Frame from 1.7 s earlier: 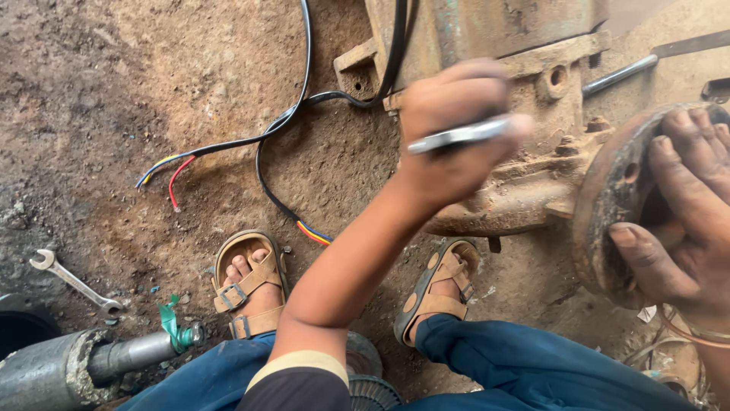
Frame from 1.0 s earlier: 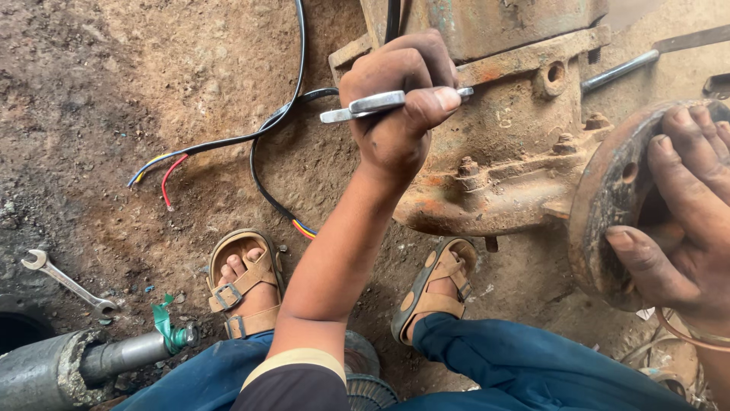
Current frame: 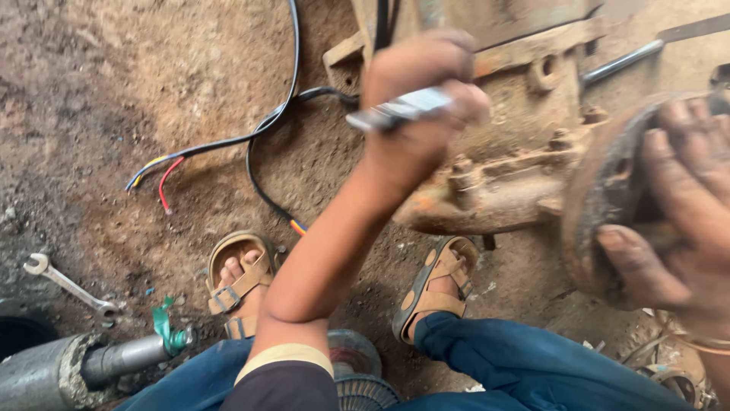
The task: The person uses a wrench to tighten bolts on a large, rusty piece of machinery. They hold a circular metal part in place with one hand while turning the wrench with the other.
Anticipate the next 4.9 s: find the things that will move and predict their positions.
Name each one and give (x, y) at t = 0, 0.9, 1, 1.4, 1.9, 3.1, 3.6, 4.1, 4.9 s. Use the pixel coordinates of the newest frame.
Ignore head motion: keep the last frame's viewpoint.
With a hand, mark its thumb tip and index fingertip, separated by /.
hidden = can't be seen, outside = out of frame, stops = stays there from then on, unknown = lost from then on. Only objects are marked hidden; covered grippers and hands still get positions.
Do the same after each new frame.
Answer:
silver open-ended wrench: (411, 106) outside outside (356, 103) (350, 106) (351, 107) (379, 109) (433, 61) (373, 17)
right hand: (609, 224)/(659, 135) (582, 211)/(631, 129) (581, 210)/(631, 128) (592, 213)/(641, 131) (598, 218)/(651, 134) (607, 233)/(664, 139) (618, 233)/(663, 136) unknown

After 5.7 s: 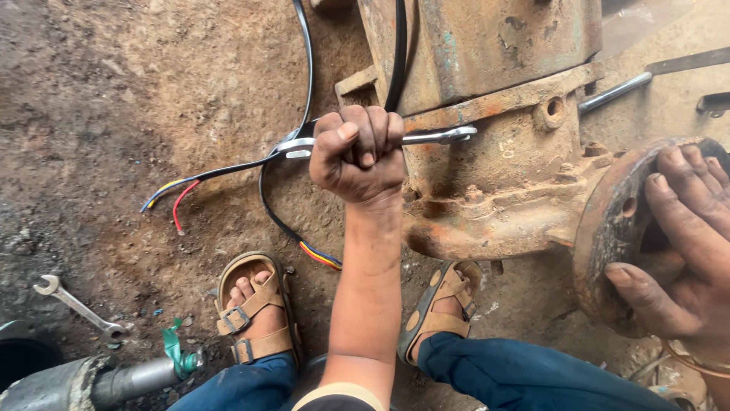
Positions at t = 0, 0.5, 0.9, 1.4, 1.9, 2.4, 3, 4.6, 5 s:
silver open-ended wrench: (376, 140) (372, 152) (368, 143) (411, 150) (671, 74) outside (369, 140) (412, 145) (413, 116)
left hand: (346, 128)/(345, 158) (359, 156)/(350, 174) (343, 142)/(336, 164) (460, 135)/(432, 159) (686, 72)/(653, 65) (674, 11)/(660, 22) (345, 135)/(342, 154) (475, 147)/(445, 154) (487, 116)/(461, 131)

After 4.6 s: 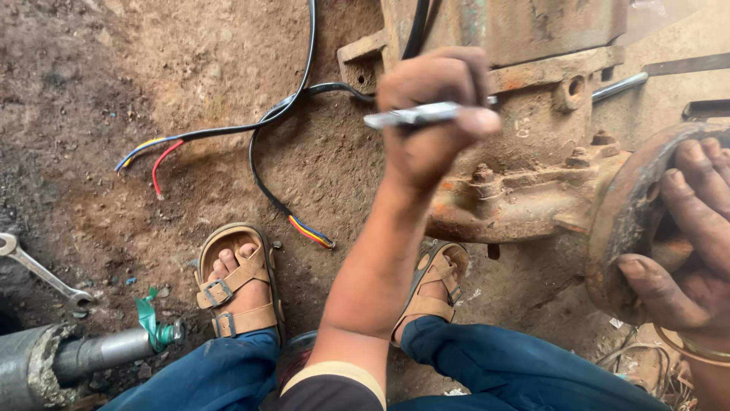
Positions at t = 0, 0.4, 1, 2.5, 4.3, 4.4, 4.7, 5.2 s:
silver open-ended wrench: (428, 113) (433, 81) (605, 18) (380, 110) outside (377, 70) (380, 98) (389, 101)
left hand: (498, 118)/(460, 127) (519, 83)/(480, 104) (648, 40)/(613, 45) (351, 102)/(344, 127) outside (426, 42)/(413, 59) (361, 76)/(347, 110) (402, 91)/(378, 115)

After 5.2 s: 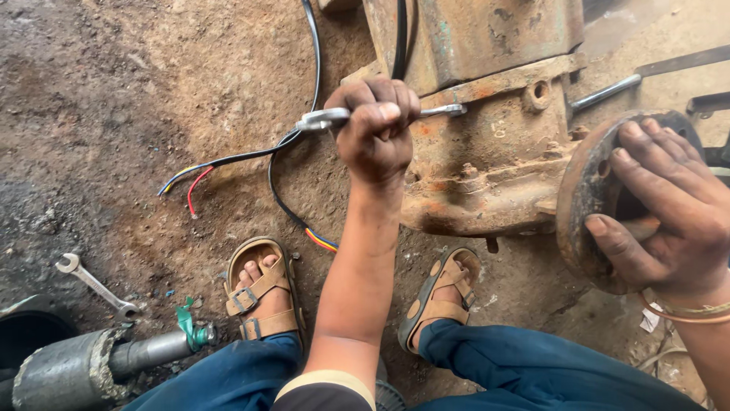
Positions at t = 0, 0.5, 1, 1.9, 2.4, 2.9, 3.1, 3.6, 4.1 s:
silver open-ended wrench: (380, 115) (412, 124) (404, 114) (467, 152) (568, 69) (582, 25) (365, 95) (377, 117) (435, 149)
left hand: (389, 106)/(373, 129) (448, 113)/(437, 131) (458, 103)/(440, 120) (507, 153)/(502, 143) (595, 71)/(560, 83) (650, 22)/(644, 8) (366, 69)/(355, 102) (375, 109)/(372, 127) (474, 133)/(442, 145)
right hand: (588, 215)/(622, 154) (589, 219)/(623, 154) (593, 224)/(628, 156) (642, 211)/(640, 154) (619, 183)/(635, 111) (607, 143)/(630, 125) (612, 143)/(629, 124) (631, 150)/(641, 129) (650, 150)/(660, 131)

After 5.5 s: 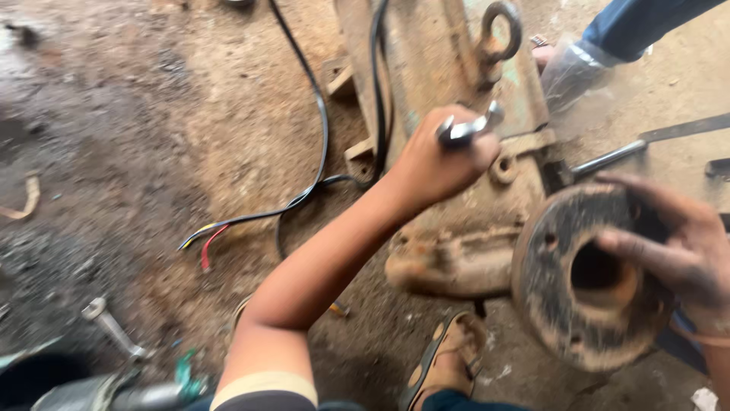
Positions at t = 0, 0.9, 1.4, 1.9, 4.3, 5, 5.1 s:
silver open-ended wrench: (462, 131) (361, 171) (363, 188) (373, 187) (355, 287) (423, 212) (427, 171)
left hand: (487, 137)/(466, 156) (375, 151)/(374, 156) (340, 184)/(346, 196) (377, 177)/(377, 192) (384, 347)/(381, 338) (420, 290)/(425, 287) (407, 194)/(418, 216)
right hand: (604, 245)/(605, 187) (603, 224)/(606, 181) (613, 226)/(618, 184) (620, 232)/(624, 193) (590, 347)/(568, 291) (568, 309)/(562, 261) (568, 306)/(561, 260)

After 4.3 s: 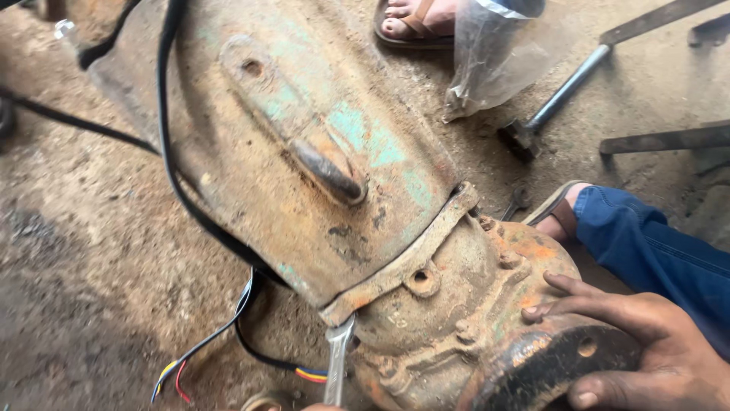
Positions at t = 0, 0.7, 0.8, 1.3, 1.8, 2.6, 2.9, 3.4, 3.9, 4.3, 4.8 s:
silver open-ended wrench: (335, 377) (346, 372) (314, 382) outside (261, 334) (282, 336) (283, 332) (299, 295) outside (238, 361) (268, 344)
left hand: outside outside outside outside (151, 358)/(172, 354) (218, 362)/(232, 342) (218, 361)/(238, 338) (224, 321)/(243, 313) outside (178, 375)/(181, 336) (220, 362)/(236, 353)
right hand: (588, 396)/(552, 322) (559, 324)/(541, 261) (559, 319)/(541, 257) (564, 311)/(539, 257) (581, 258)/(567, 222) (622, 241)/(605, 211) (622, 253)/(608, 227) outside/(599, 318) (575, 292)/(620, 223) (586, 294)/(620, 233) (597, 289)/(630, 229)

